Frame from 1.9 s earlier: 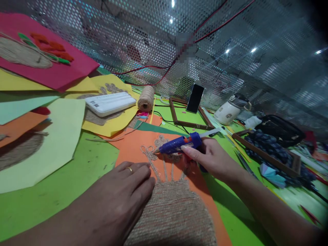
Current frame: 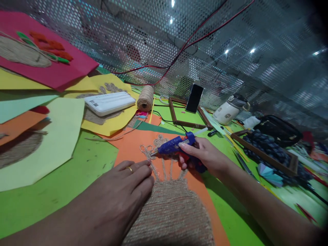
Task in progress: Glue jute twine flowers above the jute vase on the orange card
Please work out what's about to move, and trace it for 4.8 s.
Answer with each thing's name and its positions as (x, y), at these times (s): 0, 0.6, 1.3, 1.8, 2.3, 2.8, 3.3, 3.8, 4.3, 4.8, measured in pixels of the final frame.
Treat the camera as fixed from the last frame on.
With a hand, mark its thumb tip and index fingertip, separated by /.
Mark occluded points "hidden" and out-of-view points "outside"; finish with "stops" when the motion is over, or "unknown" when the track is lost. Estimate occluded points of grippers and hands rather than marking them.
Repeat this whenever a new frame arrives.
left hand: (140, 191)/(157, 188) (140, 193)/(157, 188) (142, 192)/(156, 188) (139, 190)/(156, 188) (141, 190)/(155, 190) (141, 189)/(153, 193) (144, 189)/(154, 192) (145, 189)/(155, 193) (146, 190)/(158, 188) (146, 191)/(156, 189)

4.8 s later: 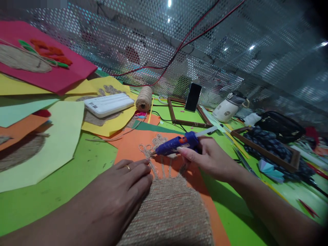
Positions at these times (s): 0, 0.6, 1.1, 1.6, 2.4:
blue hot glue gun: (178, 143) (179, 144) (180, 142) (185, 139) (206, 129)
left hand: (144, 189)/(155, 186) (148, 188)/(155, 186) (151, 192)/(154, 188) (147, 182)/(153, 175) (95, 127)/(105, 123)
right hand: (176, 150)/(181, 156) (178, 150)/(184, 156) (178, 147)/(183, 153) (181, 144)/(187, 150) (196, 132)/(196, 133)

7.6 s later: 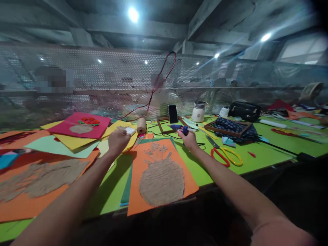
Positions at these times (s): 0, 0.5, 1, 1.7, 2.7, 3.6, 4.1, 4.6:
blue hot glue gun: (181, 128) (180, 131) (176, 136) (177, 136) (182, 131) (185, 130) (186, 132) (186, 136)
left hand: (130, 135)/(129, 139) (139, 144)/(141, 144) (142, 146)/(143, 147) (140, 145)/(141, 145) (139, 144)/(140, 144) (140, 144)/(141, 143) (145, 146)/(147, 140) (137, 142)/(141, 139)
right hand: (178, 130)/(178, 131) (180, 135)/(178, 128) (180, 141)/(176, 134) (183, 141)/(178, 134) (185, 137)/(184, 134) (187, 136)/(189, 135) (185, 136)/(189, 134) (191, 140)/(194, 137)

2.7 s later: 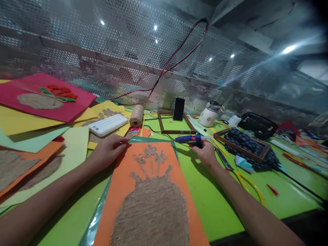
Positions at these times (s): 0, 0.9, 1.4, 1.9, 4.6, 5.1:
blue hot glue gun: (192, 140) (196, 138) (195, 140) (196, 147) stops
left hand: (128, 146)/(130, 143) (130, 145)/(131, 143) (137, 150)/(140, 140) (126, 143)/(132, 138) unknown
right hand: (192, 147)/(191, 142) (194, 145)/(197, 144) (191, 145)/(197, 144) (200, 154)/(205, 151) (133, 244)/(131, 186) (132, 241)/(118, 202)

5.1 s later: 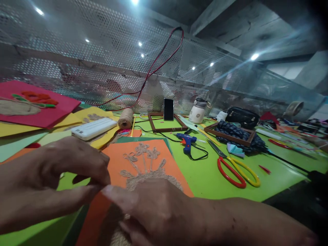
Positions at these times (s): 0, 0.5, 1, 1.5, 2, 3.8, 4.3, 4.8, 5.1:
orange card with jute vase: (146, 176) (146, 176) (146, 176) (146, 176) (146, 176) (146, 192) (146, 189) (146, 191) (147, 192)
right hand: (121, 236)/(102, 191) (128, 231)/(96, 196) (139, 207)/(116, 194) (154, 171)/(131, 164) (153, 180)/(127, 163) (162, 135)/(162, 153) (171, 129)/(167, 143) (166, 133)/(166, 148) (163, 136)/(164, 150)

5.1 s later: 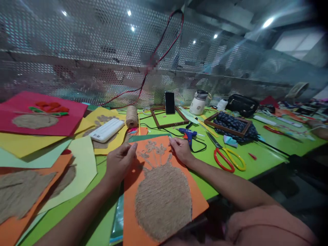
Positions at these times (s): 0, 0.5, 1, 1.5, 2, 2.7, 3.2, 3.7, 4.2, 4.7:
orange card with jute vase: (161, 180) (159, 185) (157, 187) (156, 184) stops
left hand: (136, 145)/(133, 158) (118, 137)/(116, 141) (131, 143)/(127, 150) (129, 143)/(127, 147) (131, 144)/(130, 148) (133, 144)/(133, 146) (133, 148)/(132, 150) (132, 148)/(131, 150) (131, 148)/(131, 150) (132, 149)/(132, 153)
right hand: (169, 137)/(170, 147) (168, 139)/(170, 150) (168, 139)/(170, 149) (171, 135)/(169, 139) (169, 138)/(168, 141) (169, 136)/(168, 143) (173, 131)/(170, 139) (191, 125)/(190, 126) (194, 131)/(196, 131) (187, 137)/(194, 142)

